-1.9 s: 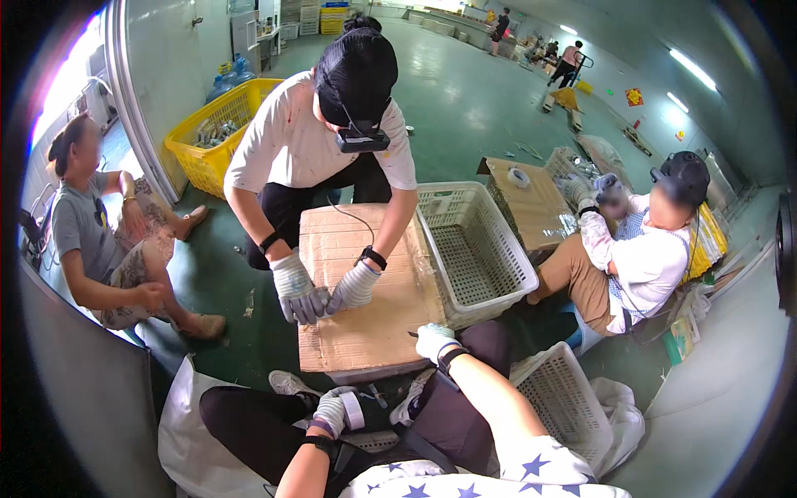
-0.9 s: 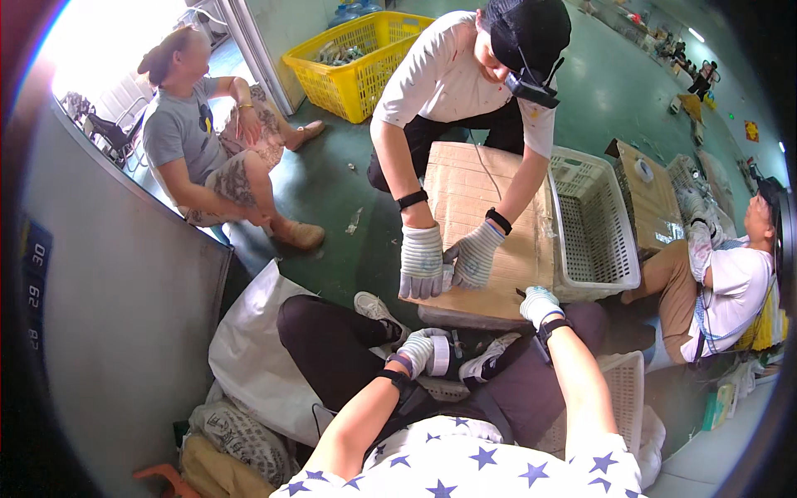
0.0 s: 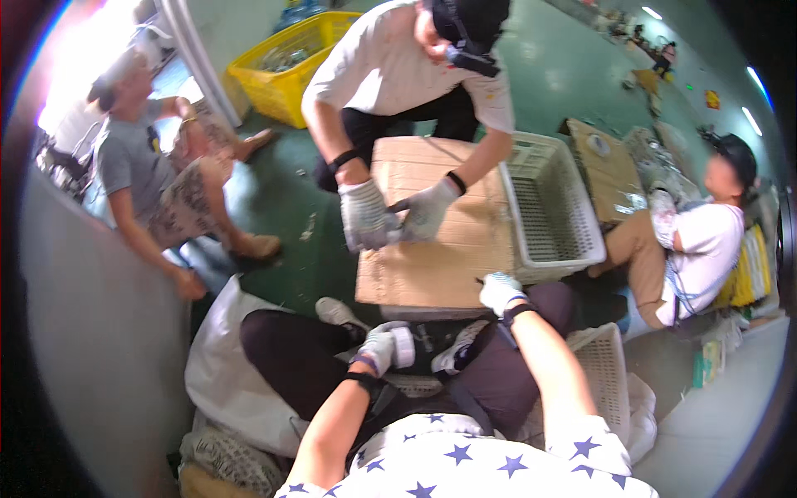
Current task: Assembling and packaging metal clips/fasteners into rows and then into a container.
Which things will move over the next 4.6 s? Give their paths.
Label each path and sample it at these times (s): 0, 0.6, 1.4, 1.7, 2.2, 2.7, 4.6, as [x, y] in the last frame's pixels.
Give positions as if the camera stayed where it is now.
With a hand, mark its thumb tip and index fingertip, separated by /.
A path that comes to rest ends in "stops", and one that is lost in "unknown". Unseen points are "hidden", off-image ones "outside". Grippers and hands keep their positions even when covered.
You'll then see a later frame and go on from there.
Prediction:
roll of clear tape: [401, 346] [403, 345] [406, 348] [408, 347] [403, 355] [404, 360] [211, 204]
small dark cutter blade: [481, 281] [480, 279] [404, 305] [399, 308] [416, 306] [435, 303] hidden
left hand: [404, 333]/[406, 325] [407, 330]/[408, 323] [408, 332]/[411, 323] [408, 330]/[411, 323] [413, 346]/[417, 341] [413, 343]/[415, 334] [221, 220]/[218, 219]
right hand: [491, 288]/[492, 289] [492, 289]/[494, 283] [416, 313]/[417, 304] [412, 313]/[419, 309] [410, 309]/[415, 309] [426, 320]/[426, 323] [556, 280]/[548, 269]

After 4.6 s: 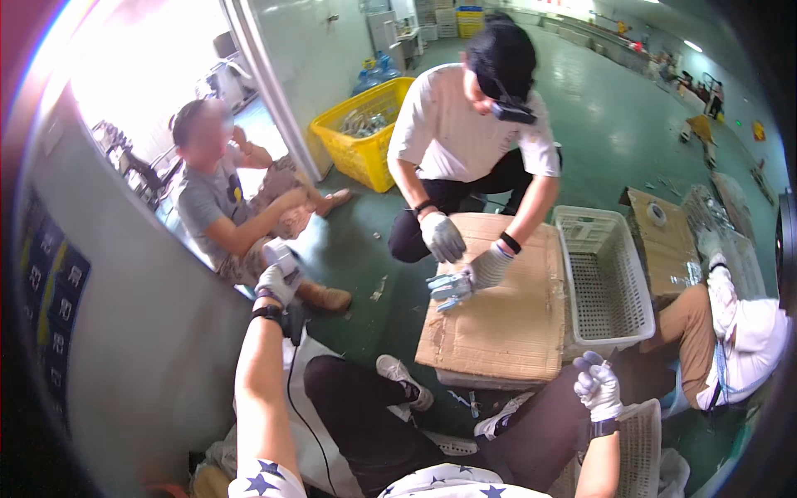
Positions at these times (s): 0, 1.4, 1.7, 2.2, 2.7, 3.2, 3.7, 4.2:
roll of clear tape: [281, 258] [282, 197] stops
left hand: [290, 277]/[287, 275] [335, 291]/[335, 284] [420, 349]/[421, 331] [460, 330]/[457, 310] [368, 362]/[372, 341] [366, 336]/[375, 324] [390, 375]/[383, 359] [244, 398]/[246, 403]
right hand: [594, 366]/[587, 354] [589, 364]/[580, 356] [582, 360]/[573, 353] [586, 364]/[583, 354] [580, 368]/[575, 356] [589, 366]/[582, 359] [568, 391]/[572, 391] [618, 362]/[632, 376]

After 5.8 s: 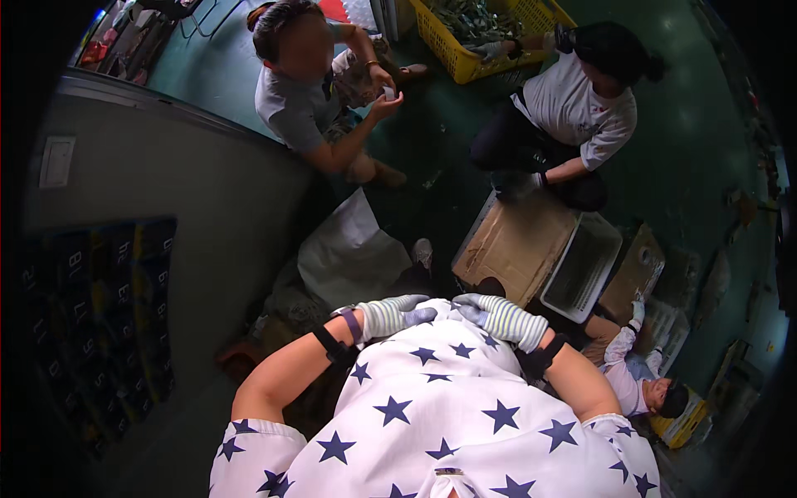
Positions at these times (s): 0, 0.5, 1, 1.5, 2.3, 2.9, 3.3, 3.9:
left hand: [437, 316]/[435, 308] [409, 347]/[417, 338] [464, 310]/[462, 294] [389, 132]/[405, 130] [336, 157]/[337, 169] [326, 152]/[323, 155] [459, 264]/[457, 261] [479, 294]/[483, 294]
right hand: [465, 313]/[460, 302] [503, 347]/[479, 339] [500, 357]/[481, 346] [477, 361]/[467, 352] [541, 372]/[533, 365] [513, 381]/[503, 373] [538, 327]/[535, 322] [578, 337]/[580, 332]

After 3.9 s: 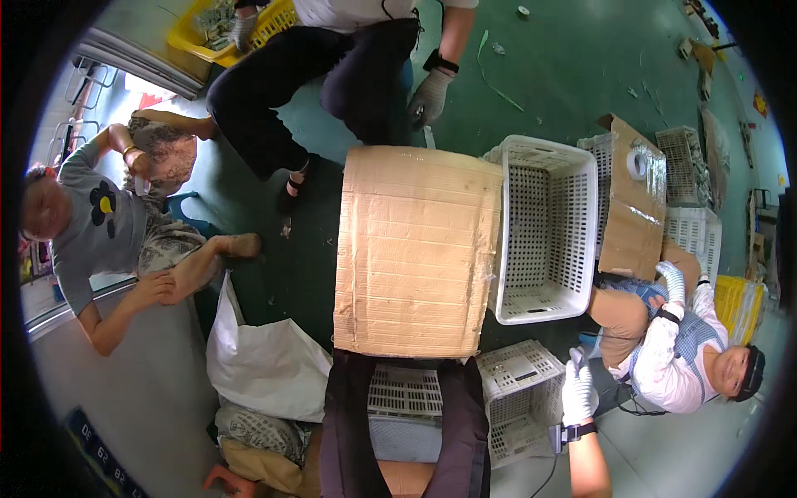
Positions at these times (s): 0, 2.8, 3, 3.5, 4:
left hand: [394, 360]/[406, 352] outside outside [634, 374]/[628, 365] outside/[601, 6]
right hand: [577, 369]/[581, 355] [644, 337]/[644, 334] [641, 344]/[640, 341] [650, 314]/[648, 317] [656, 206]/[651, 205]

